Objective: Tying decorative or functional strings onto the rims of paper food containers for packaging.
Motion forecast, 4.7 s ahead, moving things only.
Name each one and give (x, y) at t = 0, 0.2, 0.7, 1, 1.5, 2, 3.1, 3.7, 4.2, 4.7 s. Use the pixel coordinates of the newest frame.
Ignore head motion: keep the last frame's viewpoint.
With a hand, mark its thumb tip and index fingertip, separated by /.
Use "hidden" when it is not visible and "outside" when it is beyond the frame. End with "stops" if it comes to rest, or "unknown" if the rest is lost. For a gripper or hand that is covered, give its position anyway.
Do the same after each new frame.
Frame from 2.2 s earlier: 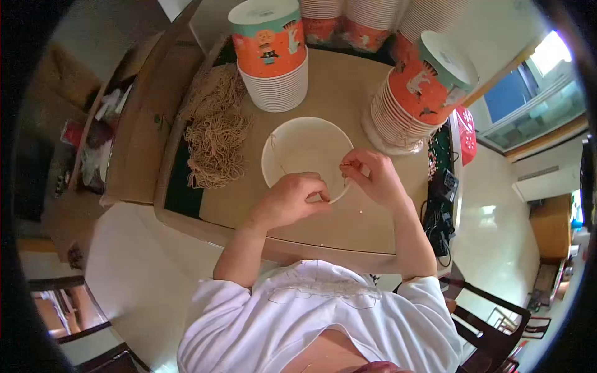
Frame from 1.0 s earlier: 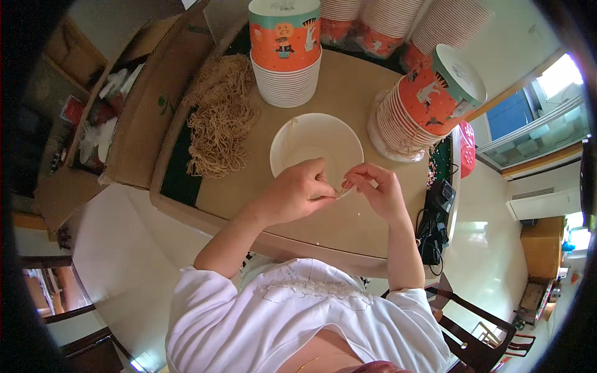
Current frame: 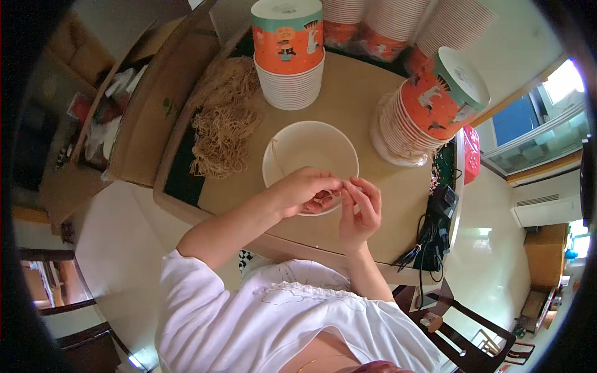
piece of tan twine: (336, 191) (340, 184) (340, 188) (337, 190) (338, 189) (328, 188) (330, 186) (328, 188) (333, 186) (324, 184)
left hand: (337, 181)/(337, 190) (339, 176)/(342, 183) (335, 191)/(336, 190) (333, 186)/(336, 189) (331, 192)/(334, 189) (323, 187)/(321, 183) (321, 183)/(321, 180) (324, 184)/(321, 180) (328, 187)/(328, 178) (313, 175)/(314, 169)
right hand: (342, 190)/(346, 183) (342, 195)/(345, 180) (344, 194)/(343, 185) (341, 194)/(342, 192) (340, 191)/(344, 192) (333, 197)/(338, 193) stops

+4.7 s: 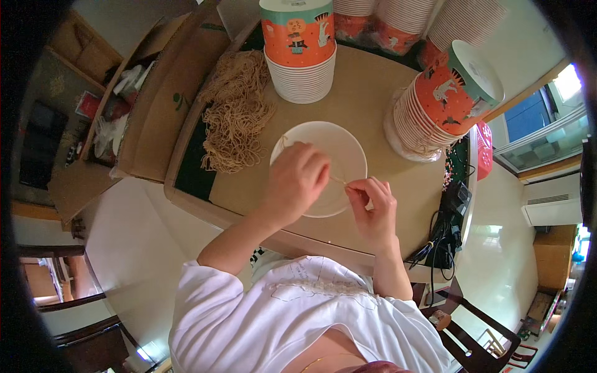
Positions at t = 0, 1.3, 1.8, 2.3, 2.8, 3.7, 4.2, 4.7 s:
orange and green paper bucket: (325, 164) (325, 164) (325, 164) (325, 164) (301, 174) (320, 191) (328, 214) (472, 20)
piece of tan twine: (337, 179) (340, 183) (350, 183) (351, 191) (349, 180) (318, 152) (390, 94) (488, 22)
left hand: (325, 170)/(327, 164) (337, 186)/(336, 183) (342, 189)/(342, 182) (338, 185)/(337, 188) (341, 173)/(341, 177) (285, 147)/(286, 138) (297, 190)/(299, 190) outside
right hand: (349, 192)/(351, 191) (342, 192)/(348, 189) (351, 189)/(355, 188) (355, 198)/(360, 195) (353, 205)/(357, 188) (372, 160)/(370, 156) (357, 189)/(354, 191) (525, 72)/(528, 34)

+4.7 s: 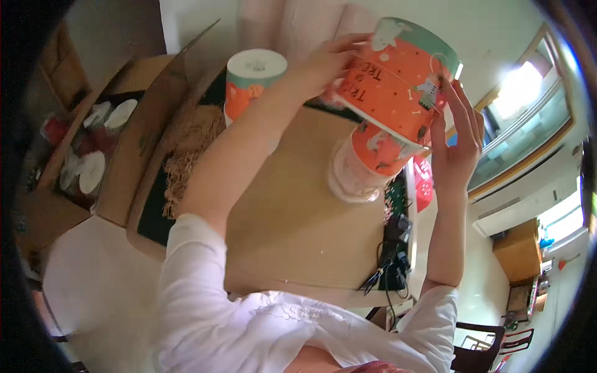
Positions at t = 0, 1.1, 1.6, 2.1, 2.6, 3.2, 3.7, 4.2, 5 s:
orange and green paper bucket: (396, 84) (386, 138) stops
orange and green paper bucket: (254, 82) (254, 82) (261, 90) (273, 35) (263, 233) (278, 258) (262, 228) (278, 234) (279, 231)
orange and green paper bucket: hidden hidden hidden (258, 93) (269, 222) (292, 256) (318, 214) (315, 160) (300, 159)
left hand: (362, 55)/(368, 44) (231, 129)/(238, 124) (229, 96)/(232, 97) (207, 53)/(213, 46) (224, 213)/(227, 181) (243, 227)/(258, 215) (273, 266)/(253, 194) (261, 267)/(243, 215) (204, 184)/(201, 184)
right hand: (439, 117)/(442, 87) (404, 137)/(402, 129) (286, 98)/(285, 99) (321, 65)/(316, 60) (311, 213)/(310, 199) (314, 216)/(316, 212) (352, 167)/(353, 165) (352, 161)/(351, 144) (360, 210)/(358, 199)

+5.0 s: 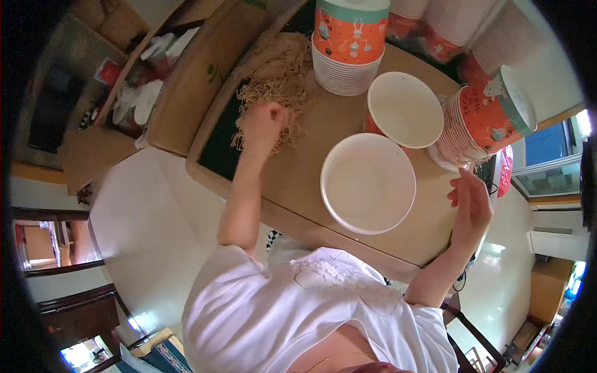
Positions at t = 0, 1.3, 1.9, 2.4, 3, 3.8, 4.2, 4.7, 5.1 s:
orange and green paper bucket: (368, 183) (380, 183) (396, 177) stops
piece of tan twine: hidden (277, 89) (381, 223) (351, 230) (359, 224) (372, 227) stops
left hand: (284, 114)/(280, 114) (276, 65)/(276, 69) (364, 240)/(388, 236) (352, 234)/(362, 214) (362, 231)/(351, 253) (365, 238)/(357, 249) (360, 245)/(353, 243) (356, 243)/(353, 242) (356, 201)/(369, 192)
right hand: (462, 184)/(462, 170) (426, 185)/(430, 166) (357, 258)/(388, 225) (348, 249)/(362, 206) (371, 243)/(377, 241) (368, 249)/(373, 240) (367, 248)/(370, 241) (367, 247)/(369, 241) (379, 243)/(382, 241)

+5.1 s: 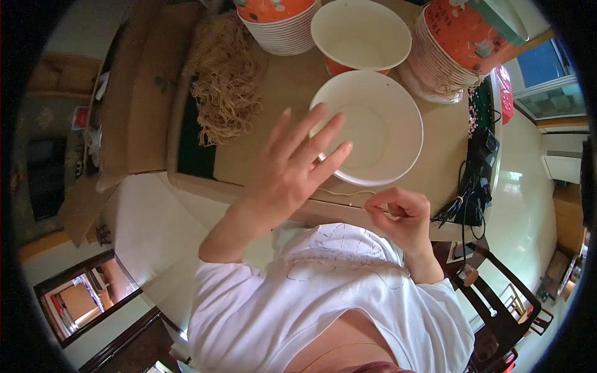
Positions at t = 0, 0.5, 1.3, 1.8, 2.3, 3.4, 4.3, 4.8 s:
orange and green paper bucket: (366, 128) (339, 139) (345, 129) (353, 135) (340, 143) (313, 127) (312, 120) (312, 120)
piece of tan twine: (350, 194) (380, 189) (366, 199) (371, 198) (379, 197) (343, 213) (323, 190) (326, 193)
left hand: (326, 168)/(337, 155) (335, 188)/(340, 176) (360, 178)/(360, 152) (362, 183)/(363, 153) (369, 161)/(366, 160) (358, 163)/(364, 152) (360, 136)/(358, 139) (358, 136)/(358, 144)
right hand: (368, 209)/(370, 206) (368, 183)/(376, 180) (376, 182)/(385, 177) (379, 168)/(390, 166) (382, 176)/(387, 167) (372, 132)/(370, 131) (368, 140)/(365, 131) (368, 148)/(365, 127)

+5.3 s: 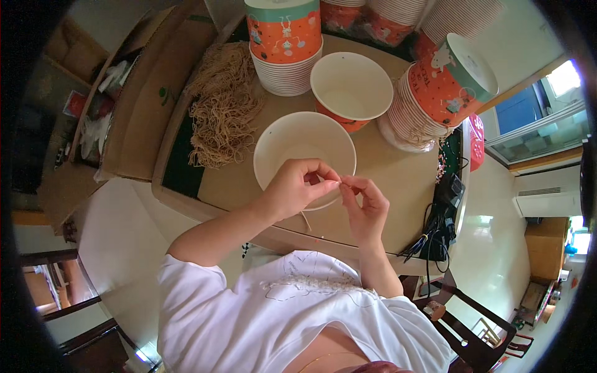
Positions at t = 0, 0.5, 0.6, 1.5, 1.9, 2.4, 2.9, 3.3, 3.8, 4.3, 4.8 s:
orange and green paper bucket: (304, 156) (304, 156) (304, 156) (304, 156) (304, 156) (304, 156) (304, 156) (304, 156) (300, 157) (321, 162) (333, 161)
piece of tan twine: (306, 220) (305, 220) (305, 220) (306, 221) (304, 223) (304, 222) (303, 221) (331, 197) (315, 191) (310, 204) (308, 204)
left hand: (334, 183)/(336, 182) (333, 183)/(334, 187) (332, 184)/(333, 186) (326, 185)/(330, 174) (323, 188)/(323, 183) (322, 188)/(325, 177) (320, 179)/(317, 176) (319, 196)/(319, 192) (295, 156)/(297, 155) (296, 149)/(302, 147) (286, 159)/(293, 159)
right hand: (341, 187)/(342, 181) (341, 186)/(344, 183) (342, 187)/(343, 184) (336, 190)/(339, 186) (335, 190)/(337, 187) (335, 188)/(337, 187) (336, 190)/(336, 189) (334, 199)/(339, 194) (328, 204)/(330, 195) (314, 221)/(317, 212) (320, 214)/(323, 208)

